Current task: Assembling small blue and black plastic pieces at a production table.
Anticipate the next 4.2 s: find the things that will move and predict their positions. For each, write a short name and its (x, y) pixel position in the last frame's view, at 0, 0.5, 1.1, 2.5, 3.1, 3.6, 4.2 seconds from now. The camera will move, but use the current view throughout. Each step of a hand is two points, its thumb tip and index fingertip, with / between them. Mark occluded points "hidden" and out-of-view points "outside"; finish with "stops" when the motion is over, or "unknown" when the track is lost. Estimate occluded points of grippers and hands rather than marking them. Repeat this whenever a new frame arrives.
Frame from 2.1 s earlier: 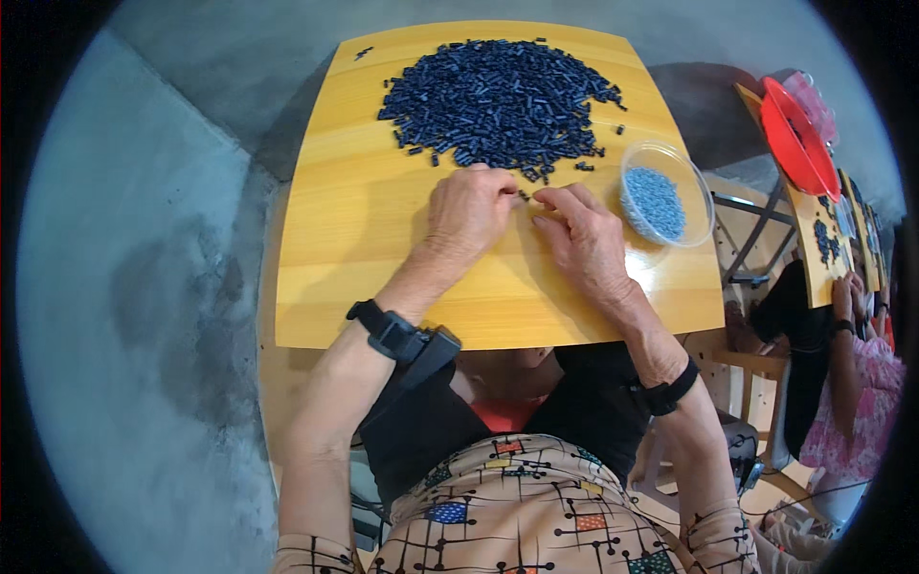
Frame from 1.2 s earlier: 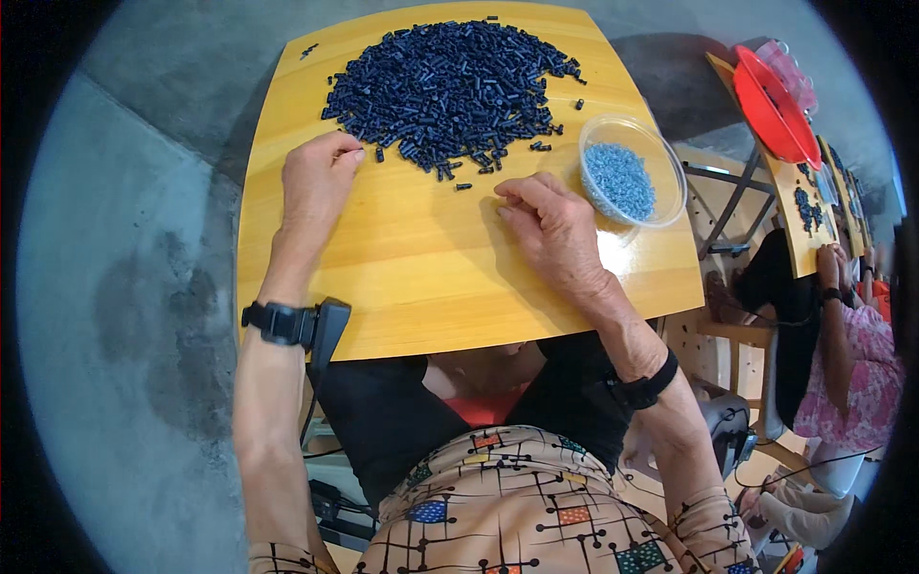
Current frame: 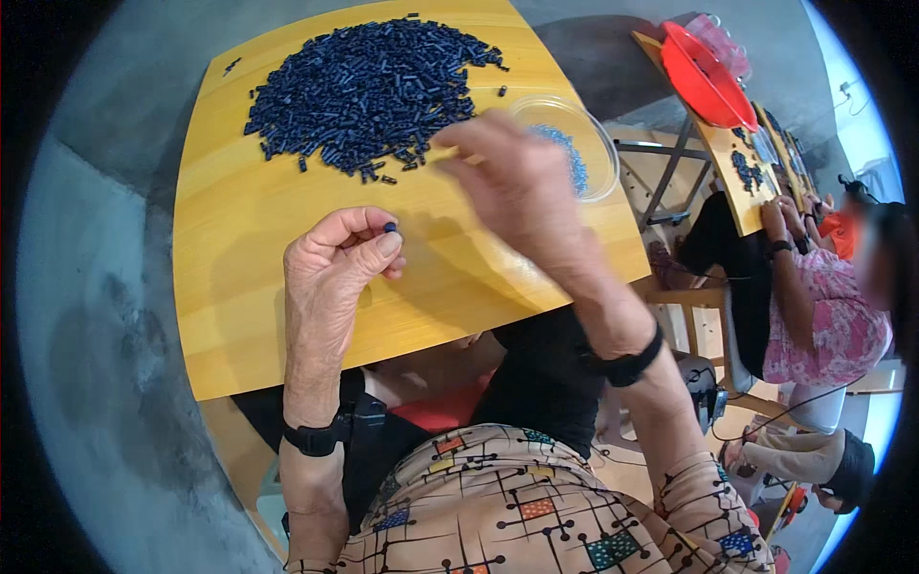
black plastic sleeve piece: (391, 227) (505, 232) (501, 227) (480, 246) (482, 259) (465, 275) (458, 272)
small light blue insert: hidden hidden (575, 136) (489, 243) (486, 261) (496, 267) (479, 283)
left hand: (392, 237)/(393, 221) (505, 244)/(507, 224) (503, 238)/(502, 223) (467, 252)/(480, 250) (472, 266)/(481, 256) (454, 282)/(460, 257) (433, 272)/(446, 247)
right hand: (458, 160)/(454, 140) (549, 164)/(548, 146) (580, 130)/(570, 132) (508, 234)/(489, 229) (488, 267)/(489, 249) (510, 262)/(489, 244) (490, 281)/(480, 238)

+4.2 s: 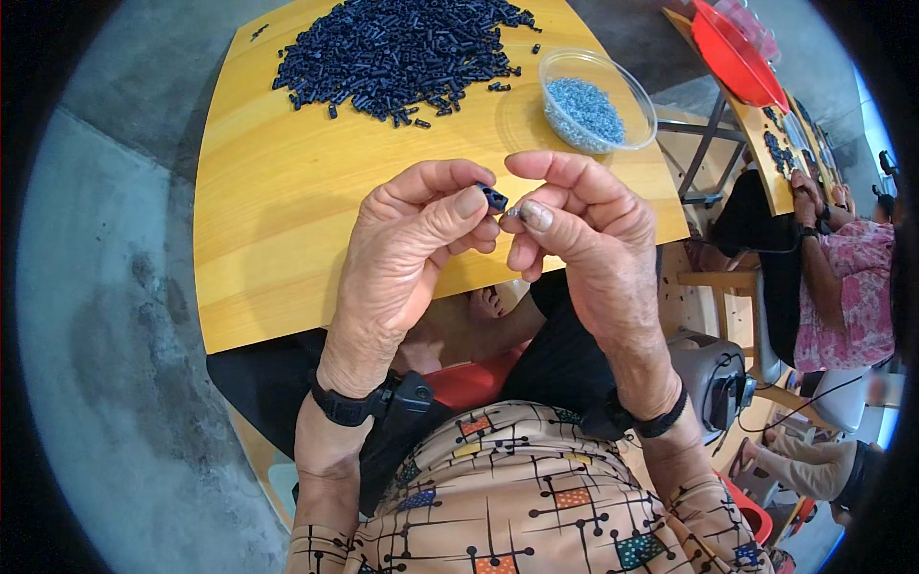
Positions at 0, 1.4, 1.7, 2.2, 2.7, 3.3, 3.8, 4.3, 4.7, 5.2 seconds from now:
black plastic sleeve piece: (492, 198) (504, 214) (500, 208) (506, 222) (505, 226) (428, 189) (389, 181) (389, 181) (395, 194) (325, 186)
small light blue insert: (514, 211) (521, 217) hidden hidden hidden (431, 189) (392, 180) (390, 180) (398, 193) (328, 185)
black plastic connector piece: hidden hidden hidden hidden hidden hidden hidden (457, 155) (441, 179) (391, 206)
left hand: (466, 196)/(480, 174) (499, 222)/(498, 202) (494, 216)/(493, 198) (502, 231)/(496, 206) (496, 238)/(495, 221) (433, 203)/(429, 192) (386, 189)/(387, 176) (391, 191)/(385, 175) (390, 205)/(386, 190) (328, 198)/(323, 184)
right hand: (527, 206)/(515, 167) (529, 205)/(521, 163) (535, 201)/(500, 178) (529, 210)/(497, 190) (517, 216)/(503, 191) (469, 136)/(450, 136) (429, 124)/(432, 113) (458, 150)/(444, 146) (462, 180)/(440, 170) (397, 196)/(384, 201)

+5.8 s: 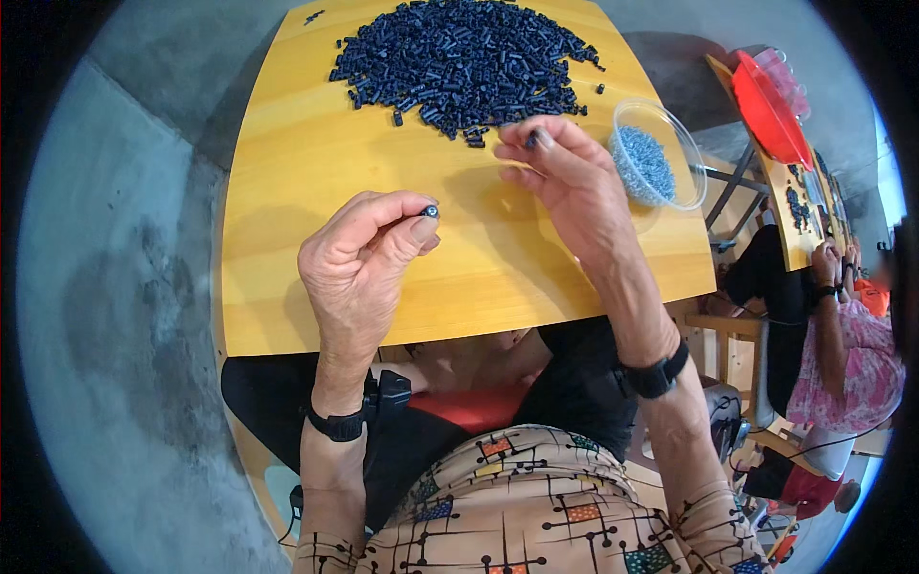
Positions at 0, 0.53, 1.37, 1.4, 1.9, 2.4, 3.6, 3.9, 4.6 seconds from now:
black plastic sleeve piece: (429, 211) (483, 242) (492, 256) (492, 256) (495, 256) (500, 257) (527, 292) (530, 294) hidden
small light blue insert: (432, 211) (486, 242) (499, 256) (498, 256) (501, 256) (505, 257) hidden hidden hidden
black plastic connector piece: (531, 139) (520, 241) (514, 254) (514, 254) (518, 253) (520, 256) (536, 292) (538, 296) hidden
left hand: (430, 223)/(423, 205) (478, 247)/(474, 232) (489, 258)/(485, 246) (488, 261)/(484, 245) (489, 258)/(486, 245) (493, 263)/(488, 247) (526, 302)/(516, 281) (533, 302)/(522, 284) (510, 265)/(513, 249)
right hand: (538, 134)/(519, 133) (544, 242)/(519, 226) (535, 255)/(515, 243) (535, 255)/(516, 243) (533, 254)/(523, 248) (537, 255)/(526, 250) (545, 280)/(529, 271) (554, 288)/(532, 274) (523, 252)/(519, 241)

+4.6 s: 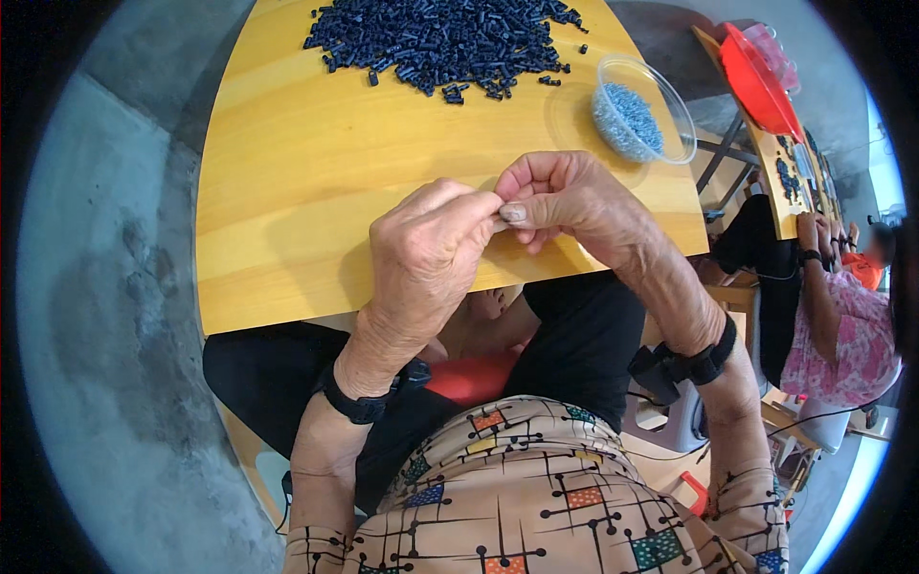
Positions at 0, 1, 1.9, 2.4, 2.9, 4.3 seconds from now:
black plastic sleeve piece: hidden (491, 222) hidden hidden (481, 227) (515, 225)
black plastic connector piece: hidden (495, 217) hidden hidden (488, 224) (519, 225)
left hand: (492, 221)/(494, 203) (482, 227)/(482, 216) (482, 240)/(484, 224) (468, 232)/(478, 212) (470, 233)/(474, 219) (502, 232)/(502, 216)
right hand: (505, 206)/(500, 197) (537, 81)/(487, 75) (494, 107)/(446, 106) (558, 103)/(472, 101) (530, 160)/(510, 166) (521, 216)/(492, 256)

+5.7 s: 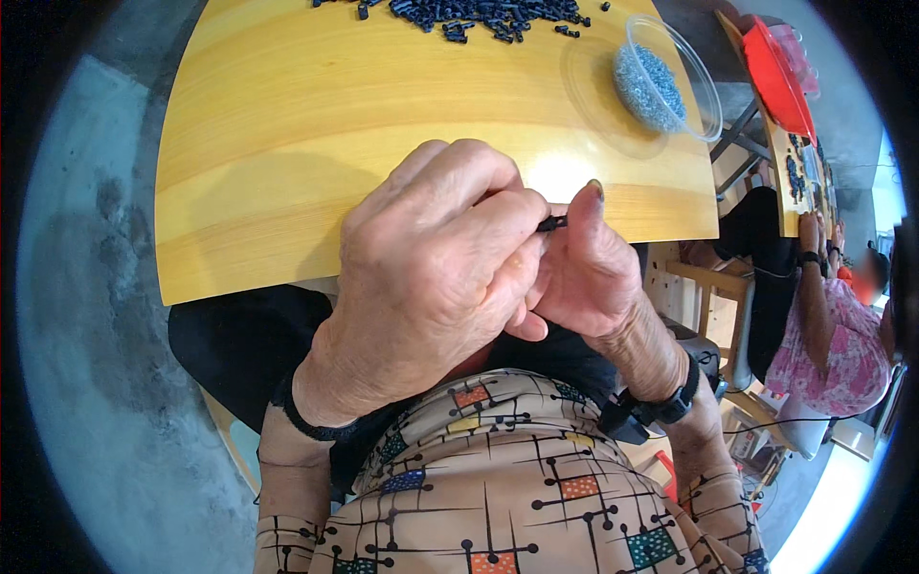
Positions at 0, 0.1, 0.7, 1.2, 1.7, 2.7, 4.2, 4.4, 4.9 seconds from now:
black plastic sleeve piece: (544, 225) (543, 226) (511, 225) (502, 234) (500, 239) (541, 229) hidden hidden hidden
black plastic connector piece: (559, 221) (559, 220) (525, 218) (516, 229) (516, 236) (556, 225) hidden hidden hidden
left hand: (514, 230)/(527, 213) (513, 231)/(526, 214) (483, 236)/(490, 221) (475, 242)/(483, 227) (488, 248)/(494, 231) (516, 237)/(529, 218) (532, 254)/(559, 225) (529, 228)/(545, 187) (525, 219)/(534, 181)
right hand: (604, 174)/(488, 235) (610, 170)/(485, 229) (573, 215)/(546, 207) (532, 220)/(515, 217) (528, 231)/(518, 222) (601, 197)/(561, 196) (570, 291)/(509, 246) (542, 245)/(509, 221) (521, 212)/(504, 210)

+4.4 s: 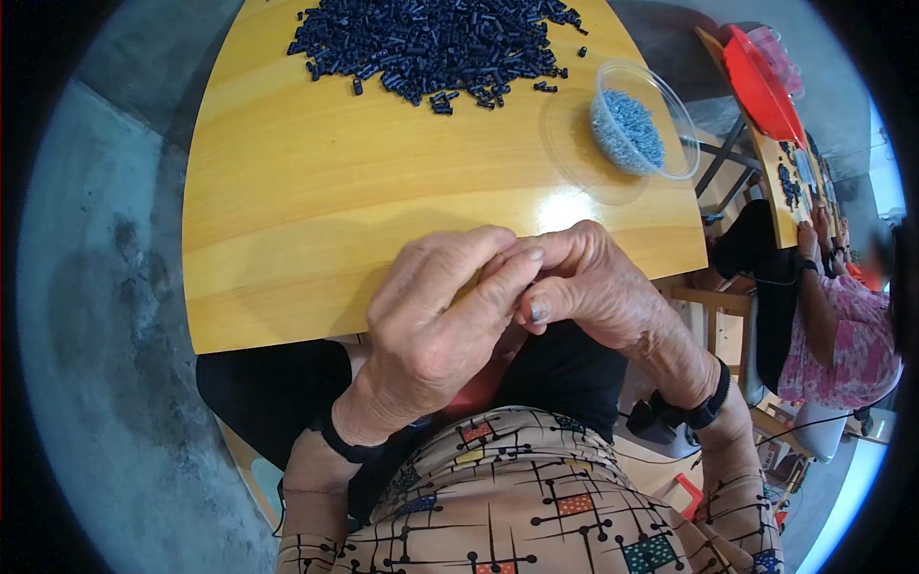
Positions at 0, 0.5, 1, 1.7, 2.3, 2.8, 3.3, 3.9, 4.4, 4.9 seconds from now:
black plastic sleeve piece: hidden hidden hidden hidden hidden hidden hidden hidden (318, 115) (517, 189)
left hand: (512, 289)/(521, 255) (510, 279)/(514, 247) (515, 284)/(526, 261) (617, 328)/(647, 286) (431, 147)/(437, 119) (433, 119)/(444, 97) (305, 116)/(305, 92) (320, 78)/(314, 68) (314, 115)/(313, 103) (512, 196)/(519, 183)
right hand: (520, 306)/(494, 285) (504, 276)/(490, 274) (516, 290)/(496, 298) (698, 315)/(674, 288) (701, 133)/(688, 130) (749, 151)/(733, 134) (530, 243)/(514, 205) (520, 237)/(507, 195) (519, 233)/(509, 196) (663, 131)/(660, 116)

